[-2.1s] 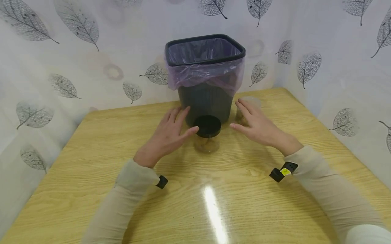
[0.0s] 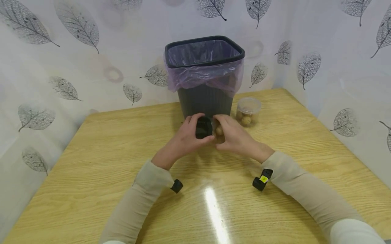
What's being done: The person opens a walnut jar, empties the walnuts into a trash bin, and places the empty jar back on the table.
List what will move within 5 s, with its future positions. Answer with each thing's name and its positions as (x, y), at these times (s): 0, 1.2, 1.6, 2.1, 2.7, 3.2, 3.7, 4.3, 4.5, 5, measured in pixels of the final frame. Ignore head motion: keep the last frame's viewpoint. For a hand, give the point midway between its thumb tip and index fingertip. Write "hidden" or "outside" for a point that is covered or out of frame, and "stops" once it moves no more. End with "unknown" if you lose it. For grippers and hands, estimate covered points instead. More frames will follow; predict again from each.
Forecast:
large clear plastic jar: (219, 130) (219, 130) (217, 132) (215, 134) (212, 133) (210, 134) (212, 131) stops
left hand: (208, 126) (212, 123) (210, 119) (209, 120) (205, 118) (203, 116) (207, 124) stops
right hand: (215, 130) (212, 128) (210, 129) (210, 131) (208, 131) stops

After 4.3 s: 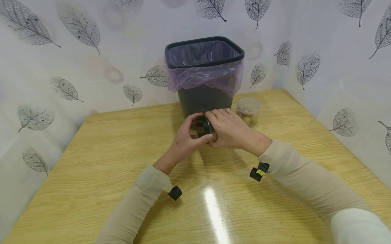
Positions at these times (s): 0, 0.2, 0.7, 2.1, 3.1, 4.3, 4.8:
black round lid: (203, 127) (205, 128) (203, 128) (202, 127) (200, 127) (180, 129) (165, 132)
left hand: (206, 124) (206, 123) (205, 125) (205, 124) (203, 122) (184, 122) (171, 127)
right hand: (207, 129) (207, 130) (208, 129) (207, 129) (209, 128) (213, 128) (215, 127)

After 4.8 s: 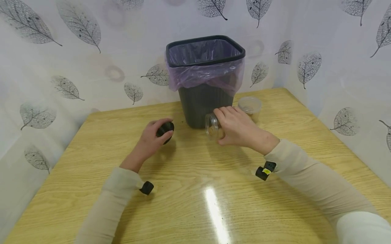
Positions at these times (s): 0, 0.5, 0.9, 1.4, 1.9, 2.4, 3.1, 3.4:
large clear plastic jar: (215, 127) (217, 126) (218, 124) (221, 118) (222, 106) (222, 91) (228, 52) (227, 34)
black round lid: (166, 131) (164, 136) (164, 138) stops
bunch of walnuts: hidden hidden hidden hidden (221, 113) (222, 99) (228, 62) (226, 44)
left hand: (172, 126) (168, 130) (167, 133) (163, 110) (167, 69) (180, 47) (187, 43) (186, 46)
right hand: (216, 126) (218, 125) (220, 123) (222, 118) (221, 107) (222, 92) (227, 53) (226, 34)

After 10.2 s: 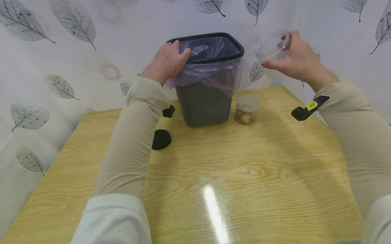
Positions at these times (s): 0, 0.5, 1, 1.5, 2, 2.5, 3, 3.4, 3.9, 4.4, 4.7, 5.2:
large clear plastic jar: (275, 53) (279, 70) (280, 83) (279, 94) (276, 102) (278, 105) (278, 107) (277, 106) (283, 106) stops
right hand: (273, 50) (276, 66) (276, 78) (275, 87) (274, 97) (276, 99) (279, 100) (281, 98) (276, 88) (267, 89) (260, 95) (255, 103)

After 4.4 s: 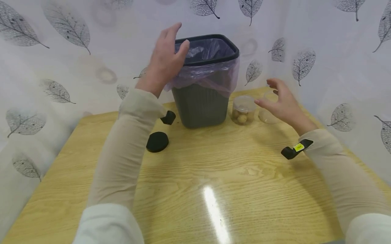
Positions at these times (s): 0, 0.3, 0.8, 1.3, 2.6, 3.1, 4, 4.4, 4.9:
small walnut jar with clear lid: (243, 110) (243, 110) (243, 110) (243, 110) (248, 111) (250, 109) (237, 116) (228, 118) (222, 119)
left hand: (184, 31) (211, 36) (240, 60) (252, 86) (248, 101) (249, 101) (238, 111) (231, 114) (223, 113)
right hand: (262, 90) (256, 96) (251, 104) (248, 106) (246, 110) (246, 110) (235, 118) (231, 118) (222, 119)

